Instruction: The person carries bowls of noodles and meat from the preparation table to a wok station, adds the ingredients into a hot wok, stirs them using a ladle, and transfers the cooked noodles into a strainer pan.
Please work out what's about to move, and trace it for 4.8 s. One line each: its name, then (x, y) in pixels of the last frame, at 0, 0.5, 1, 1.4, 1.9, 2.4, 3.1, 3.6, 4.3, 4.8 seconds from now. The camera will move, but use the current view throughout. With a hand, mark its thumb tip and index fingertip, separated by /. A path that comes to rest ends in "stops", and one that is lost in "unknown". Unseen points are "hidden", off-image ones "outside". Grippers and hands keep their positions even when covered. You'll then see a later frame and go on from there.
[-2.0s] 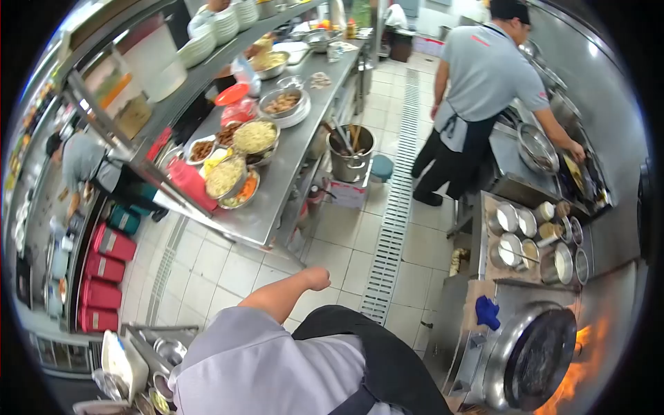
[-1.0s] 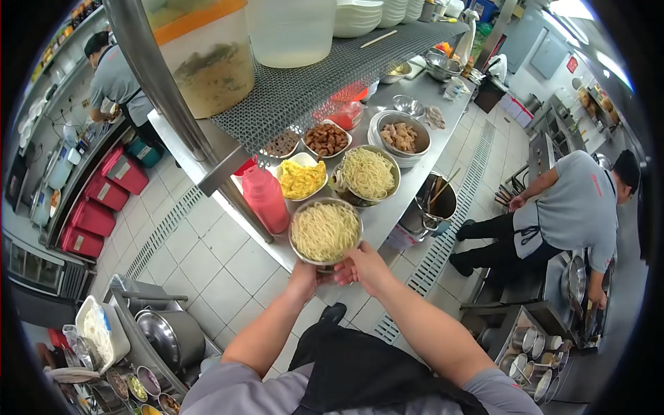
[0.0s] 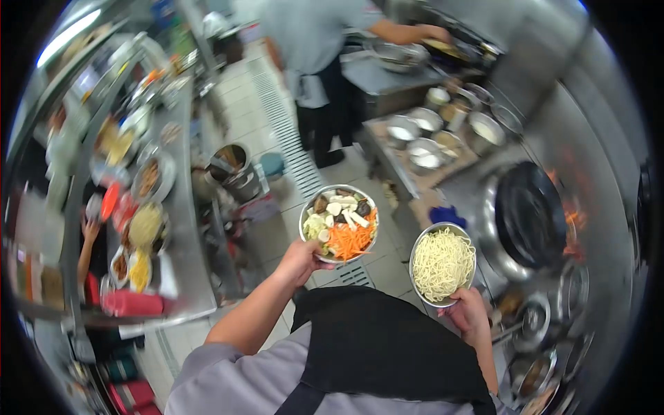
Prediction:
steel noodle bowl: (443, 265) (490, 320) (506, 325) (557, 220) (577, 198) (504, 342) (355, 378) (336, 368) (404, 357) (398, 355)
steel bowl of chopped vegetables: (338, 223) (492, 200) (541, 187) (478, 191) (480, 242) (478, 267) (472, 265) stops
bunch of yellow noodles: (443, 265) (475, 322) (485, 336) (543, 235) (528, 211) stops
left hand: (320, 246)/(326, 236) (476, 201)/(476, 195) (523, 182)/(525, 186) (458, 184)/(460, 188) (464, 234)/(469, 237) (463, 256)/(467, 259) (457, 261)/(460, 263) (467, 239)/(465, 239) (557, 211)/(558, 211) (563, 208)/(563, 207)
right hand: (451, 294)/(441, 281) (477, 345)/(474, 337) (491, 345)/(491, 336) (555, 246)/(567, 239) (574, 227)/(590, 218) (493, 355)/(490, 351) (332, 377)/(335, 372) (314, 364)/(318, 357) (403, 358)/(398, 354) (397, 355)/(391, 352)

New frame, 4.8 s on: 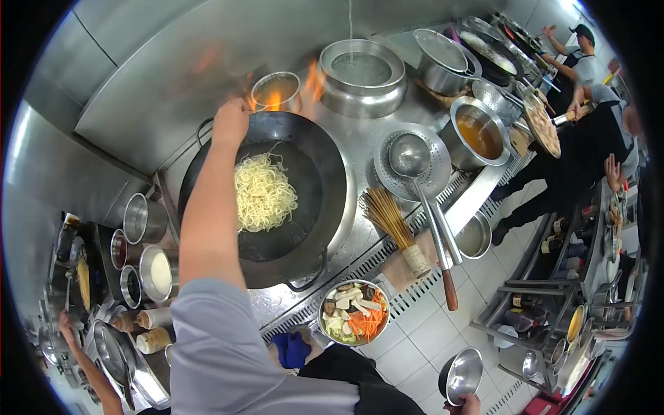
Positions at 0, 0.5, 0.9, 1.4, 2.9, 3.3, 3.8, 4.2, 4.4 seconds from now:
steel noodle bowl: (461, 377) (457, 397) outside outside hidden hidden (585, 381) (563, 386) (565, 379)
left hand: (245, 111)/(243, 110) (223, 171)/(219, 163) (365, 376)/(362, 371) outside (530, 377)/(530, 370) (501, 383)/(496, 378) (486, 408)/(481, 405) (489, 409)/(484, 407) (513, 404)/(510, 401)
right hand: (462, 390)/(457, 384) (457, 414)/(454, 406) outside outside unknown

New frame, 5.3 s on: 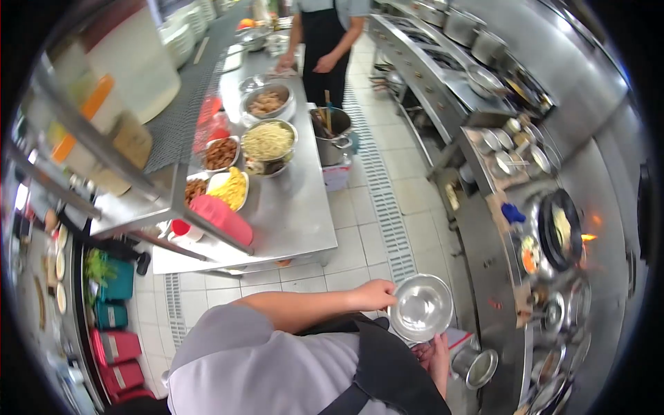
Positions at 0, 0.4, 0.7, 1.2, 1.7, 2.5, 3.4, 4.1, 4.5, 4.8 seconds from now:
steel noodle bowl: (420, 308) (307, 217) (276, 216) (276, 216) (278, 221) (380, 208) (381, 212) (285, 205) stops
left hand: (395, 300)/(388, 301) (302, 243)/(303, 243) (318, 246)/(324, 250) (385, 258)/(380, 263) (296, 220)/(309, 226) (383, 214)/(383, 212) (386, 228)/(386, 230) (337, 238)/(342, 243) (374, 226)/(374, 231) (396, 213)/(394, 218)
right hand: (438, 334)/(437, 324) (481, 283)/(475, 275) (487, 285)/(480, 279) (493, 287)/(486, 286) (485, 248)/(480, 250) (420, 181)/(408, 198) (543, 255)/(545, 252) (477, 250)/(477, 245) (451, 274)/(452, 267) (461, 291)/(463, 286)

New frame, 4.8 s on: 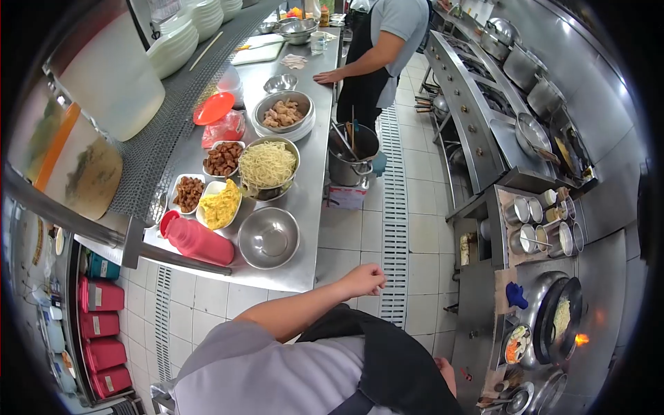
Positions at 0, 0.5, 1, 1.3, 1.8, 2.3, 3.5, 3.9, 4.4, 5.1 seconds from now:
long steel ladle: (502, 401) (502, 401) (502, 401) (503, 401) (522, 413) (560, 350) (563, 357) (562, 357) (562, 350) (554, 363)
left hand: (384, 278)/(381, 281) (387, 292)/(384, 294) (383, 292)/(382, 294) (412, 295)/(409, 297) (459, 316)/(455, 317) (489, 320)/(486, 320) (530, 309)/(526, 310) (526, 321)/(523, 322) (520, 330)/(517, 331) (514, 331)/(504, 331)
right hand: (429, 365)/(434, 359) (420, 372)/(426, 366) (443, 376)/(445, 375) (487, 402)/(479, 395) outside (540, 376)/(539, 375) (541, 385)/(544, 384) (542, 391)/(545, 387) (542, 377)/(543, 374) (526, 399)/(531, 396)

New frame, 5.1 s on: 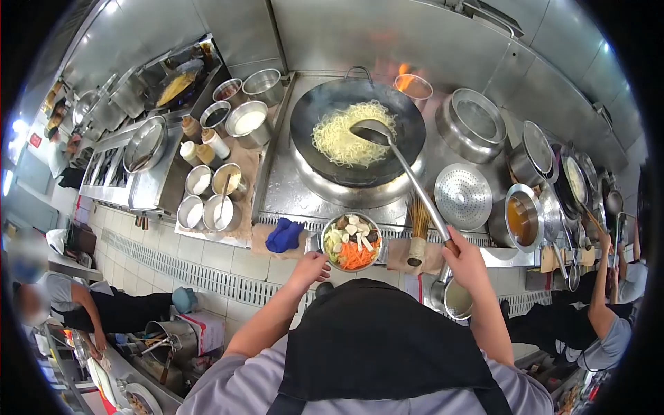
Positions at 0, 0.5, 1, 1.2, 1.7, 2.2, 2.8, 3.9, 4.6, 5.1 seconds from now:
long steel ladle: (410, 173) (421, 182) (412, 186) (411, 185) (430, 156) (401, 130) (390, 144) (388, 140) (385, 167) (423, 171)
left hand: (326, 253)/(326, 261) (330, 258)/(328, 263) (321, 271)/(320, 274) (316, 279)/(316, 283) (279, 339)/(277, 347) (283, 328)/(281, 325) (277, 327)/(275, 325) (281, 317)/(280, 324) (284, 316)/(283, 315) (338, 261)/(338, 268)
right hand: (445, 251)/(450, 229) (447, 262)/(453, 245) (432, 267)/(440, 265) (432, 269)/(439, 266) (451, 229)/(454, 225) (413, 182)/(416, 185) (423, 214)/(424, 210) (411, 208)/(413, 207) (415, 229)/(415, 228) (445, 244)/(450, 230)

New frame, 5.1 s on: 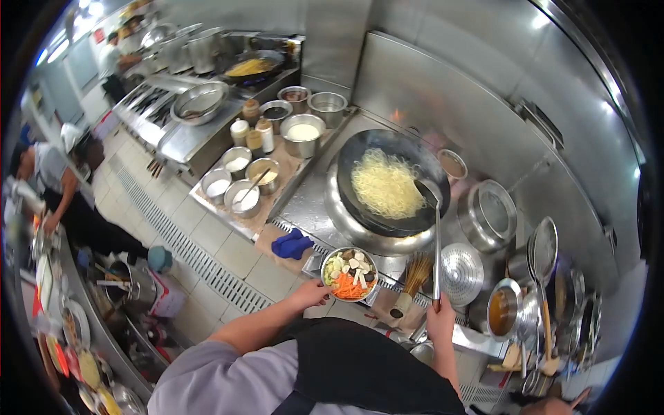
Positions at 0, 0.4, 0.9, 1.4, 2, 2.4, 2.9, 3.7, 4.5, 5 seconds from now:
steel bowl of chopped vegetables: (349, 274) (345, 282) (235, 359) (174, 406) outside outside outside outside outside hidden
long steel ladle: (437, 237) (426, 227) (421, 230) hidden hidden hidden hidden hidden hidden (360, 246)
metal pot of meat pieces: (75, 325) (75, 325) (75, 325) (75, 325) (75, 325) (75, 325) (75, 325) (75, 328) (95, 368) (168, 408)
left hand: (332, 286)/(328, 292) (328, 293)/(329, 294) (235, 374)/(238, 368) outside outside outside outside outside (81, 363)/(77, 369) (152, 396)/(156, 409)
right hand: (432, 305)/(440, 294) (442, 278)/(445, 262) (437, 259)/(442, 239) (256, 336)/(244, 317) (142, 392)/(128, 388) (120, 382)/(114, 382) (120, 388)/(128, 386) (71, 316)/(76, 315) (71, 361)/(71, 361) outside

